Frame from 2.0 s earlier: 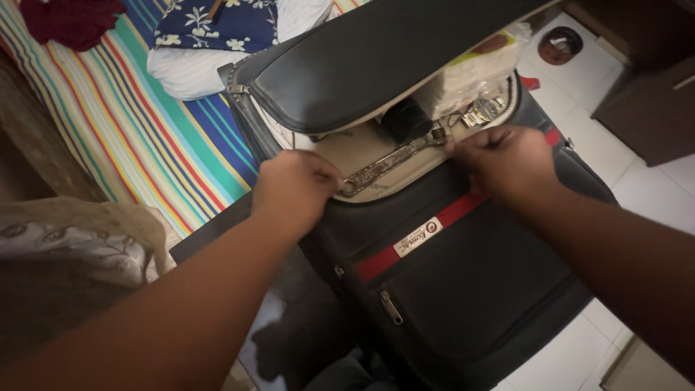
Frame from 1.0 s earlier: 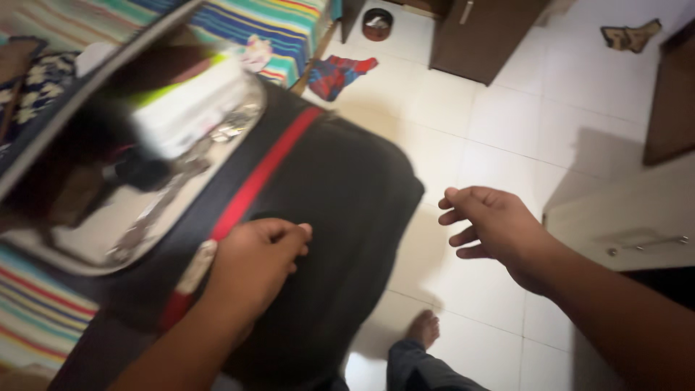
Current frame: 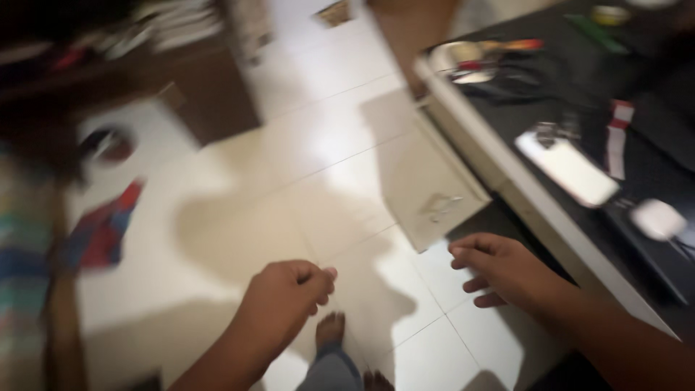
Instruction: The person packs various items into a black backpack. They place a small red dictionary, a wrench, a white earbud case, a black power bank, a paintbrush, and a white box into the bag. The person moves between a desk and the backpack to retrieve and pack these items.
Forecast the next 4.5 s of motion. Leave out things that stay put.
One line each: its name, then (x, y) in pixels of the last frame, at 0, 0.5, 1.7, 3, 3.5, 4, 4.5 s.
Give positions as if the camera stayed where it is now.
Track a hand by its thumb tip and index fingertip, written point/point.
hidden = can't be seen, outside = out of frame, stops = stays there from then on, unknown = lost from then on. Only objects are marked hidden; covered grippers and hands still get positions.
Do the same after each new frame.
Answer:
white earbud case: (657, 219) (657, 219) outside outside (694, 131) (694, 142) (682, 143)
left hand: (338, 267)/(327, 298) (512, 251)/(491, 256) outside outside outside outside outside
right hand: (453, 249)/(453, 253) (633, 331)/(613, 331) outside outside outside outside outside

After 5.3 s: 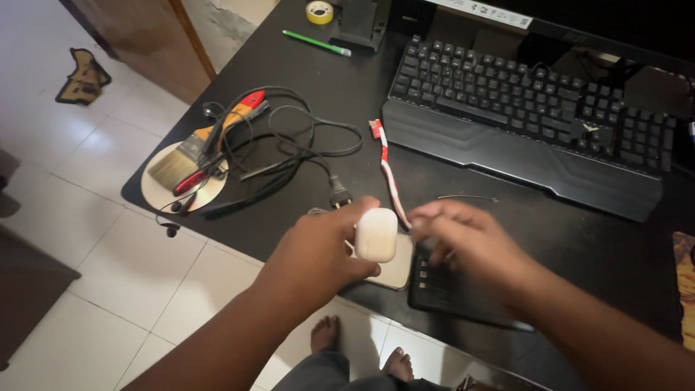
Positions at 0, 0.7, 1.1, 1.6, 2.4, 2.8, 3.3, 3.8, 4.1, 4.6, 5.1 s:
white earbud case: (377, 235) outside outside hidden hidden hidden hidden hidden hidden hidden hidden
left hand: (377, 276)/(380, 207) outside outside unknown
right hand: (416, 227)/(410, 225) (316, 352)/(311, 333) outside outside unknown

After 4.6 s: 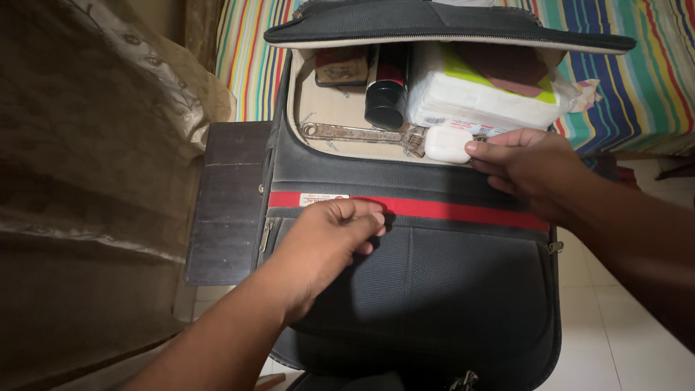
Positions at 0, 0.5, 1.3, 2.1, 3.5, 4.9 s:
left hand: (380, 222)/(386, 224) (381, 219)/(391, 223) (478, 294)/(463, 290) outside unknown
right hand: (471, 150)/(478, 152) (500, 170)/(509, 170) (578, 316)/(593, 322) outside unknown

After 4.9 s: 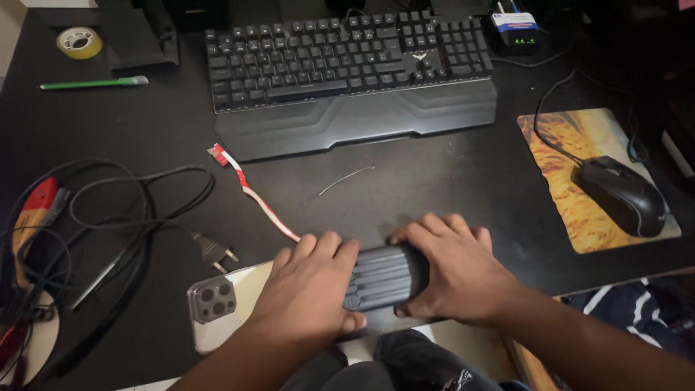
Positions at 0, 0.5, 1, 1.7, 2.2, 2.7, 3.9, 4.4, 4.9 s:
black power bank: (382, 278) (421, 262) (407, 312) outside hidden hidden hidden hidden hidden
left hand: (359, 328)/(356, 245) (392, 312)/(376, 243) (396, 368)/(345, 306) outside outside unknown
right hand: (405, 318)/(393, 241) (441, 305)/(425, 248) (430, 339)/(382, 268) outside outside unknown

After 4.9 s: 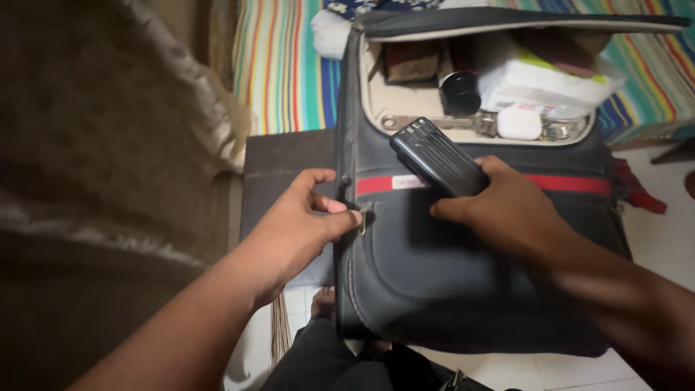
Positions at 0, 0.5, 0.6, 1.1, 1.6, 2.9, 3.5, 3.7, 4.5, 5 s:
black power bank: (440, 161) (455, 166) (456, 160) (461, 154) (465, 173) (497, 148) (505, 152) (507, 154) (508, 147) (505, 140)
black backpack flap: (521, 21) (521, 21) (521, 21) (530, 53) (538, 54) (553, 61) (564, 67) (566, 67) (582, 75) (540, 71)
left hand: (361, 216)/(333, 177) (389, 145)/(372, 113) (403, 122)/(376, 88) (438, 93)/(437, 72) (474, 67)/(465, 58) (494, 107)/(497, 97) (498, 112)/(508, 93) (499, 115)/(507, 92) (483, 120)/(488, 105) (455, 152)/(469, 98)
right hand: (435, 211)/(468, 179) (462, 181)/(480, 199) (464, 177)/(484, 195) (480, 171)/(480, 179) (469, 199)/(459, 201) (474, 158)/(466, 175) (483, 165)/(484, 173) (483, 166)/(483, 173) (495, 173)/(493, 186) (505, 218)/(514, 226)

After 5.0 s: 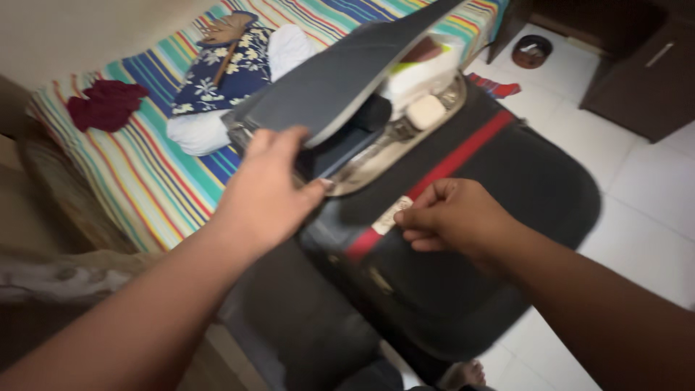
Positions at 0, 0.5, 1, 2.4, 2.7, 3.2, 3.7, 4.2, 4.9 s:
left hand: (318, 186)/(299, 132) (458, 311)/(457, 278) outside outside outside outside outside outside outside
right hand: (398, 214)/(411, 214) (523, 311)/(523, 338) outside outside outside outside outside outside outside

